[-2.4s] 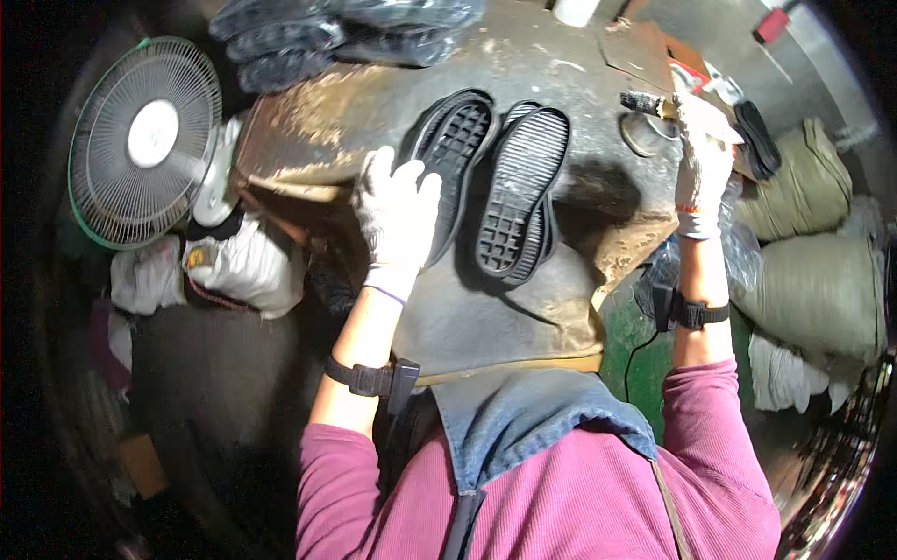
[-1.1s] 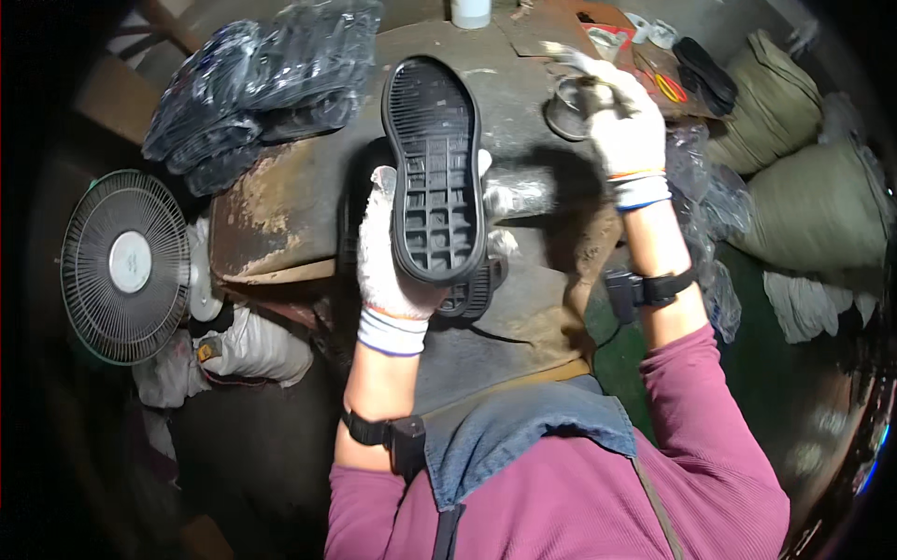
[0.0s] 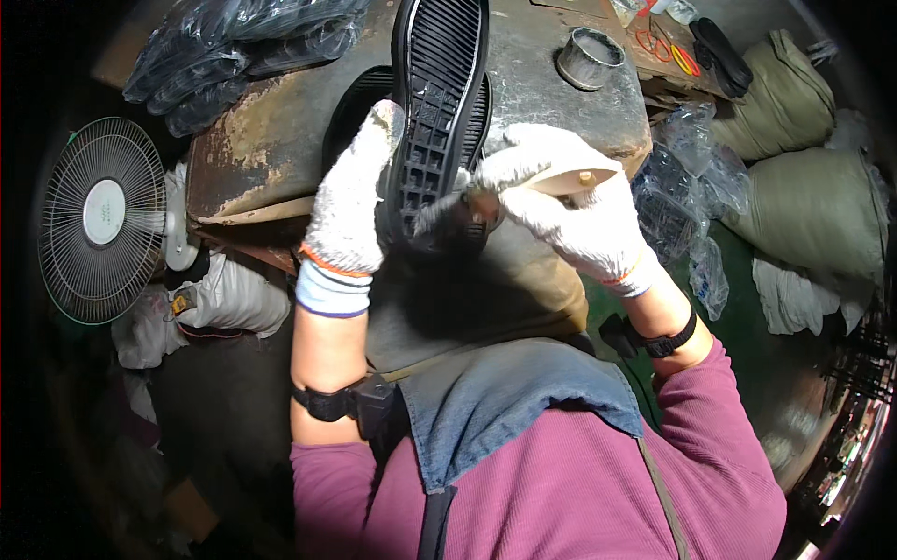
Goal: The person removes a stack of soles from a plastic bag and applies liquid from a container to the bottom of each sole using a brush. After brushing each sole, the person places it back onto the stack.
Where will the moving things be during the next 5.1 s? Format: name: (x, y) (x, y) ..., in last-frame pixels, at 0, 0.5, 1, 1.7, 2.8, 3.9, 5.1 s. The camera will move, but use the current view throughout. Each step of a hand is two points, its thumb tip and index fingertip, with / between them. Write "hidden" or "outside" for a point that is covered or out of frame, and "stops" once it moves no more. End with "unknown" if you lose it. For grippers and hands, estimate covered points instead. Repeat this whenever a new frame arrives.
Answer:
wooden-handled brush: (512, 193) (539, 82) (507, 35) (501, 56) (411, 199) (539, 30) (560, 1)
black rubber sole: (435, 119) (449, 159) (456, 171) (436, 174) (380, 119) hidden hidden
black rubber sole: (353, 119) (353, 119) (353, 119) (353, 119) (353, 119) (353, 119) (426, 108)
left hand: (367, 116)/(420, 107) (392, 157)/(445, 164) (395, 148)/(485, 155) (378, 157)/(469, 158) (358, 181)/(368, 147) (304, 213)/(287, 200) (356, 113)/(447, 91)
right hand: (507, 196)/(497, 174) (533, 76)/(534, 62) (503, 39)/(495, 18) (498, 59)/(492, 42) (411, 210)/(404, 192) (575, 46)/(562, 26) (571, 20)/(567, 8)

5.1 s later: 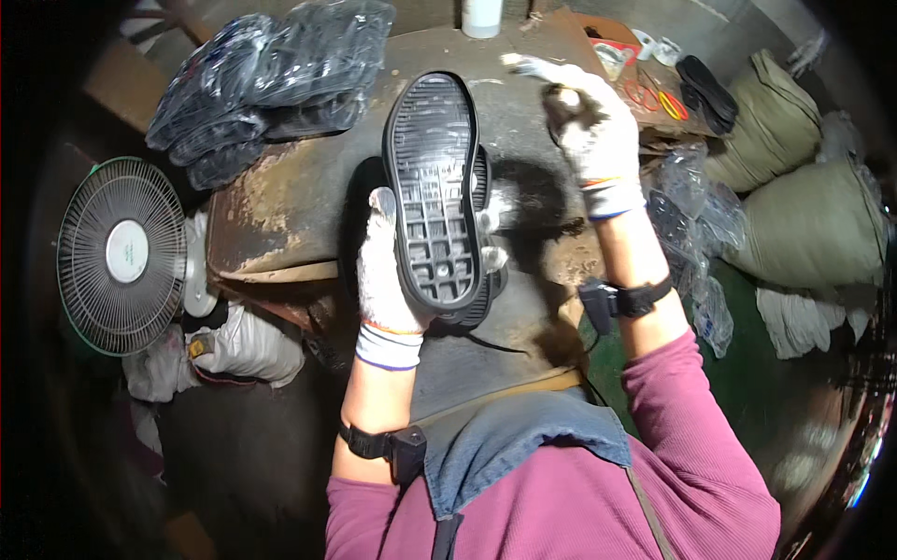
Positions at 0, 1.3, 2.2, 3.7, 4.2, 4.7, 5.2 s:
wooden-handled brush: (552, 73) (555, 157) (510, 156) (418, 283) (450, 189) (456, 175) (600, 104)
black rubber sole: (435, 190) (451, 238) (441, 261) (373, 236) (319, 377) hidden hidden
left hand: (373, 196)/(453, 174) (406, 242)/(444, 233) (381, 252)/(456, 243) (376, 275)/(372, 249) (291, 386)/(330, 360) (273, 360)/(276, 343) (371, 221)/(387, 203)
right hand: (563, 92)/(559, 80) (557, 157)/(552, 145) (492, 162)/(489, 152) (412, 303)/(415, 278) (451, 189)/(446, 174) (477, 174)/(479, 162) (599, 101)/(598, 96)

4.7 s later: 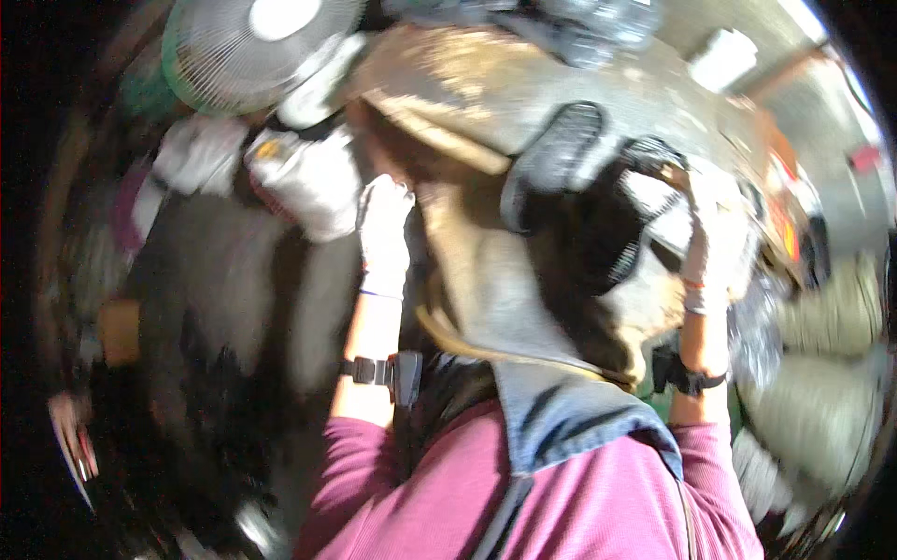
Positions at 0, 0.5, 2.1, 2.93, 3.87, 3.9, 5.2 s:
wooden-handled brush: (680, 176) (772, 213) (754, 173) (676, 277) (744, 173) (744, 172) (628, 272)
black rubber sole: (552, 165) (561, 159) (677, 204) (658, 176) (655, 228) (657, 227) (632, 154)
left hand: (375, 192)/(385, 179) (569, 148)/(589, 145) (644, 166)/(696, 209) (616, 137)/(663, 170) (623, 178)/(663, 229) (626, 176)/(668, 227) (584, 134)/(640, 163)
right hand: (698, 190)/(699, 182) (774, 211)/(774, 207) (766, 193)/(768, 179) (675, 272)/(678, 256) (745, 175)/(750, 158) (746, 171)/(750, 153) (631, 289)/(634, 264)

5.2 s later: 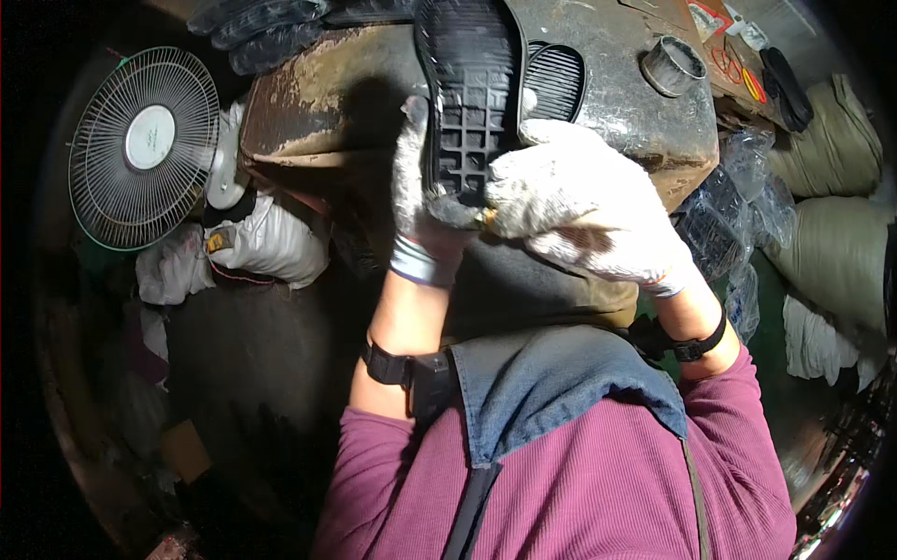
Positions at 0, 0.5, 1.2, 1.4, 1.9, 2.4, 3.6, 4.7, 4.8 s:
wooden-handled brush: (516, 220) (495, 188) (576, 56) (593, 52) (709, 57) (736, 80) (606, 165) (636, 58) (625, 63)
black rubber sole: (471, 87) (446, 98) (237, 426) hidden hidden hidden hidden hidden hidden
black rubber sole: (551, 105) (551, 105) (551, 105) (551, 105) (517, 135) (511, 72) (536, 101) (535, 151) (531, 152)
left hand: (408, 103)/(495, 87) (429, 135)/(438, 107) (254, 437)/(250, 393) (247, 317)/(253, 299) (495, 157)/(469, 146) (449, 79)/(529, 78) (497, 126)/(502, 99) (470, 128)/(552, 138) (470, 129)/(552, 138)
right hand: (533, 236)/(515, 209) (492, 185)/(481, 157) (581, 52)/(562, 44) (617, 63)/(601, 34) (714, 55)/(708, 50) (736, 77)/(733, 67) (595, 170)/(596, 149) (623, 51)/(619, 44) (614, 60)/(610, 53)

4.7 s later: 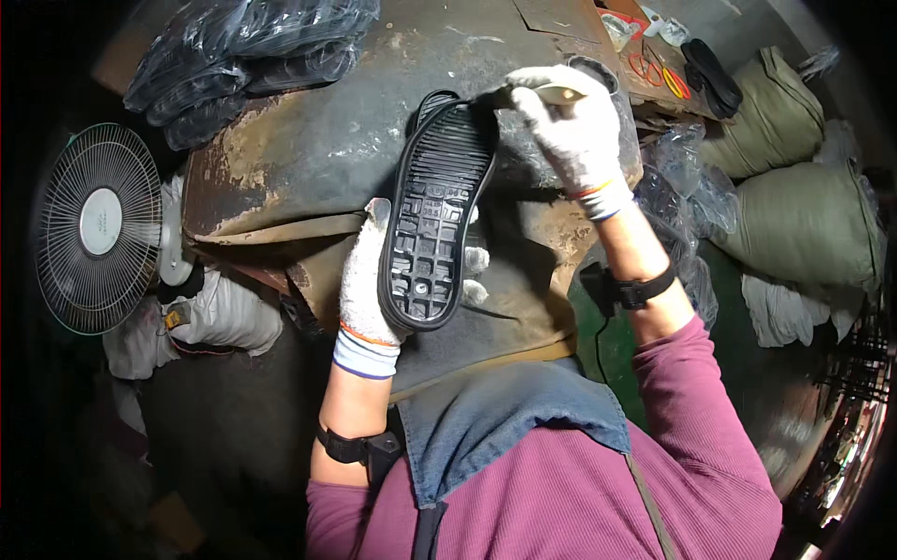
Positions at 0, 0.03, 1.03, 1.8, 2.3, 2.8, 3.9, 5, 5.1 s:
wooden-handled brush: (527, 95) (518, 102) (418, 284) (446, 163) (477, 111) (534, 96) (603, 73) (555, 67) (538, 77)
black rubber sole: (437, 213) (434, 214) (369, 167) (386, 153) (249, 398) hidden hidden hidden hidden
black rubber sole: (437, 106) (437, 106) (437, 106) (437, 106) (437, 106) (437, 106) (489, 164) (483, 177) (471, 191)
left hand: (371, 202)/(454, 196) (372, 203)/(454, 195) (304, 193)/(376, 154) (387, 220)/(391, 196) (245, 423)/(261, 383) (343, 204)/(340, 187) (437, 118)/(461, 96) (420, 161)/(498, 171) (416, 166)/(499, 179)
right hand: (513, 91)/(508, 84) (505, 102)/(502, 95) (433, 294)/(417, 278) (437, 190)/(435, 170) (478, 106)/(467, 96) (550, 124)/(540, 84) (612, 76)/(604, 63) (556, 74)/(548, 51) (542, 81)/(531, 61)

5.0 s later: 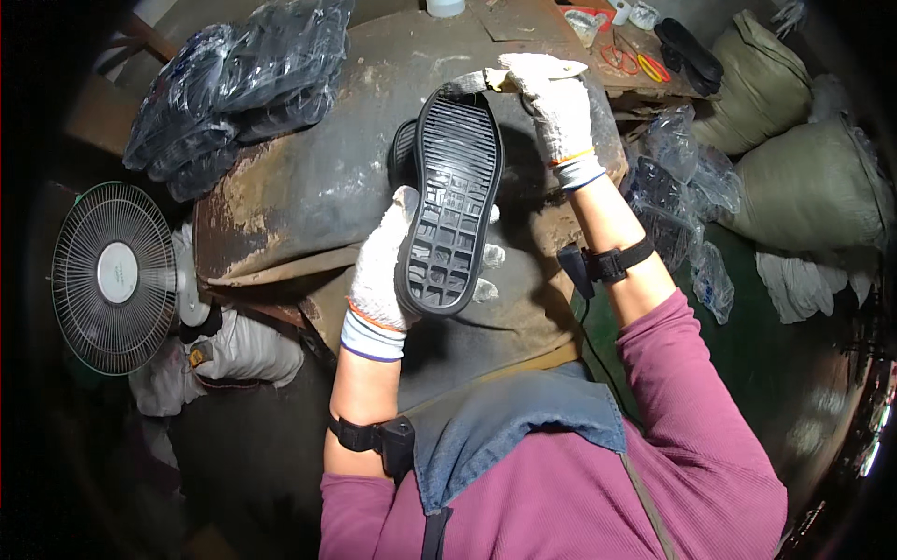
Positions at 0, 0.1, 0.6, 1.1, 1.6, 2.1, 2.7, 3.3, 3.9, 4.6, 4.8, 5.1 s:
wooden-handled brush: (510, 77) (492, 91) (473, 248) (516, 121) (469, 105) (462, 160) (428, 221) (442, 266) (427, 164) (404, 122) (404, 118) (401, 169)
black rubber sole: (451, 199) (441, 215) (404, 185) (429, 204) (433, 241) (426, 243) (398, 228) (301, 201) (381, 201) (416, 242) (396, 248) (391, 263)
left hand: (391, 193)/(466, 190) (388, 198)/(467, 198) (364, 183)/(421, 163) (381, 201)/(425, 200) (380, 221)/(456, 224) (378, 226)/(452, 224) (356, 230)/(413, 202) (253, 244)/(340, 179) (375, 247)/(373, 221) (368, 248)/(436, 236) (352, 249)/(421, 229) (350, 257)/(419, 237)
right hand: (512, 84)/(500, 63) (497, 95)/(483, 77) (464, 251)/(451, 227) (502, 130)/(500, 118) (458, 118)/(450, 106) (459, 166)/(454, 150) (429, 238)/(418, 219) (447, 284)/(433, 269) (406, 187)/(408, 168) (389, 131)/(391, 120) (384, 130)/(386, 113) (397, 170)/(390, 157)

